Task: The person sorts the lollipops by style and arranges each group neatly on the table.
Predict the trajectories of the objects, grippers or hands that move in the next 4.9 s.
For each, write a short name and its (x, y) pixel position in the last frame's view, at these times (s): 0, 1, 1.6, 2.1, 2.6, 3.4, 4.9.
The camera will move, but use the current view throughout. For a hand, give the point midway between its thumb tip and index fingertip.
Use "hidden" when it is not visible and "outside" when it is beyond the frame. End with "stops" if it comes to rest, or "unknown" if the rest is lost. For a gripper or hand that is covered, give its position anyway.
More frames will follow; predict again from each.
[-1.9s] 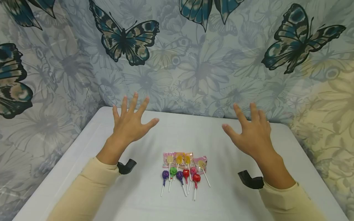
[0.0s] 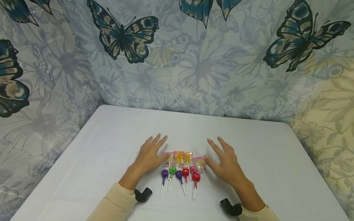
flat lollipop in pink wrapper: (170, 160) (170, 160) (170, 159) (169, 156) (168, 150) (164, 134) (168, 125)
left hand: (173, 146) (173, 154) (175, 156) (175, 154) (171, 149) (166, 131) (170, 122)
right hand: (212, 150) (205, 163) stops

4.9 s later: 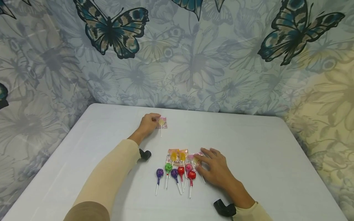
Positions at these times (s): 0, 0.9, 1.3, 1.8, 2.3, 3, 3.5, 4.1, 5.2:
flat lollipop in pink wrapper: (196, 161) (196, 161) (196, 160) (199, 158) (203, 152) (203, 138) (196, 125) (186, 118) (177, 122)
right hand: (200, 162) (201, 163) (203, 161) (205, 159) (209, 153) (209, 140) (201, 125) (192, 117) (182, 120)

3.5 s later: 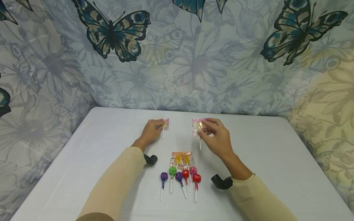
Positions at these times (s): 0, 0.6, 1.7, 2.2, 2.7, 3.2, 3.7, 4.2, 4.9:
flat lollipop in pink wrapper: (199, 127) (189, 119) (180, 124) stops
right hand: (205, 127) (195, 119) (185, 122) (183, 124) (183, 123) (183, 125) (181, 124) (182, 122) (184, 113)

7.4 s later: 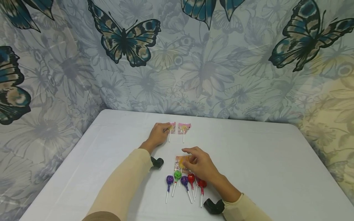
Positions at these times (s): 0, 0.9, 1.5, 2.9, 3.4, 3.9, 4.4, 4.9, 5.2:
flat lollipop in orange wrapper: (181, 164) (181, 163) (181, 160) (195, 138) (201, 128) (203, 124) (201, 125) (200, 129) (200, 129)
right hand: (187, 157) (186, 164) (187, 160) (202, 137) (209, 126) (209, 122) (208, 123) (207, 127) (207, 127)

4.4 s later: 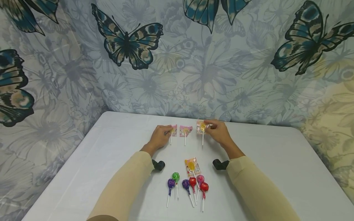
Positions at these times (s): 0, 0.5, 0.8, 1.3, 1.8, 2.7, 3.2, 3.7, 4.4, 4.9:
right hand: (210, 125) (209, 129) (209, 130) (207, 130) (209, 128) (214, 122) (218, 128) (218, 139) (206, 152) (200, 158)

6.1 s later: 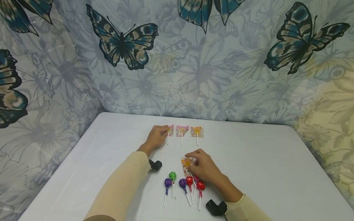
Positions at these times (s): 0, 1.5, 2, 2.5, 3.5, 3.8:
flat lollipop in orange wrapper: (188, 165) (189, 156) (196, 150) (203, 140) (215, 127) (215, 126)
right hand: (191, 164) (194, 155) (201, 148) (209, 139) (222, 125) (221, 125)

